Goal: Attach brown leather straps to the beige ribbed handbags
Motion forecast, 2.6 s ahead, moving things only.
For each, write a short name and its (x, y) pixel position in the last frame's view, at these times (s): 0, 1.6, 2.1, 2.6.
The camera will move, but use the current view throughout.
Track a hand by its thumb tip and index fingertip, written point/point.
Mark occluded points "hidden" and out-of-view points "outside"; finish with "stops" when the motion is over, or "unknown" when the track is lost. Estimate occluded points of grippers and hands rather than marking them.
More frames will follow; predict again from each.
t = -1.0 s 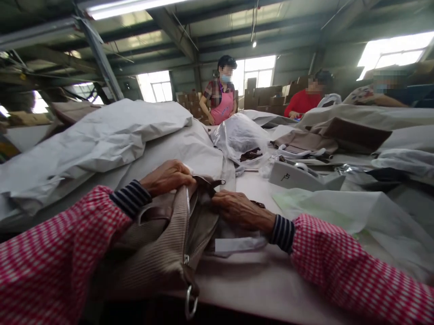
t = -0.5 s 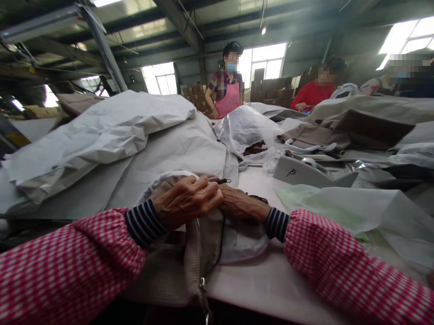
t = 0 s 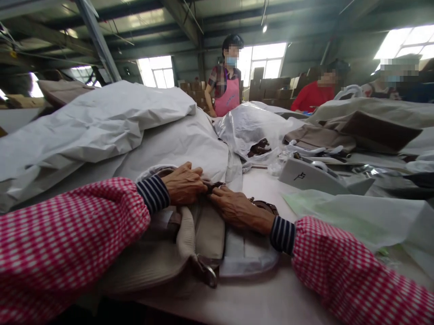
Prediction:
beige ribbed handbag: (178, 242) (204, 205) (184, 238) (187, 237)
right hand: (215, 206)/(211, 207) (199, 197)/(202, 194) (209, 195)/(207, 193) (203, 192)/(204, 193)

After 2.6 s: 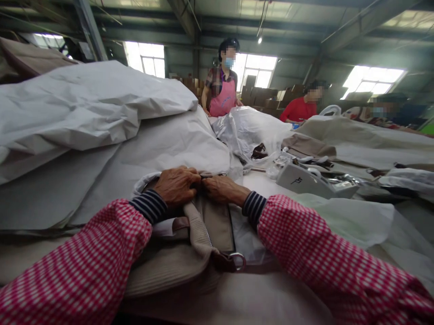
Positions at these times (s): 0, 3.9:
beige ribbed handbag: (189, 239) (186, 251)
left hand: (194, 189)/(197, 189) (210, 213)/(202, 220)
right hand: (206, 192)/(206, 193) (214, 199)/(214, 201)

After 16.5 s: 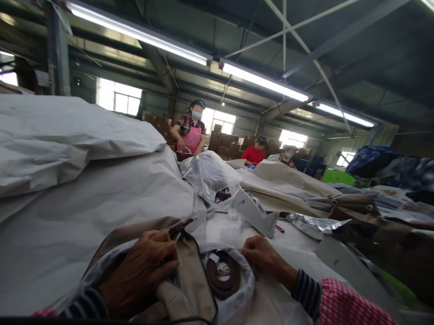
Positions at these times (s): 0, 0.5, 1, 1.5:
beige ribbed handbag: (166, 275) (160, 269) (139, 311) (148, 297)
left hand: (179, 258)/(170, 269) (168, 246)/(162, 250) (173, 256)/(163, 264) (174, 258)/(161, 269)
right hand: (237, 248)/(244, 259) (242, 252)/(246, 259) (260, 286)/(271, 291) (251, 258)/(259, 267)

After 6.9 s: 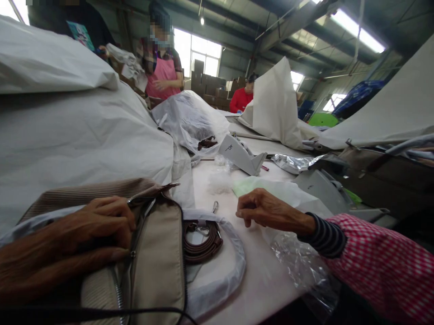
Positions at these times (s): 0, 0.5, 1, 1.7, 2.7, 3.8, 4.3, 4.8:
beige ribbed handbag: hidden hidden hidden (96, 317) outside outside outside hidden
small metal zipper pull: (216, 207) (216, 207) (214, 207) (145, 240) (138, 255) (137, 256) (131, 256) hidden
right hand: (238, 215)/(244, 224) (231, 218)/(227, 219) (220, 209)/(217, 212) (170, 227)/(176, 243) (177, 263)/(171, 281) (167, 271)/(166, 289) (159, 272)/(159, 286) (155, 273)/(159, 279)

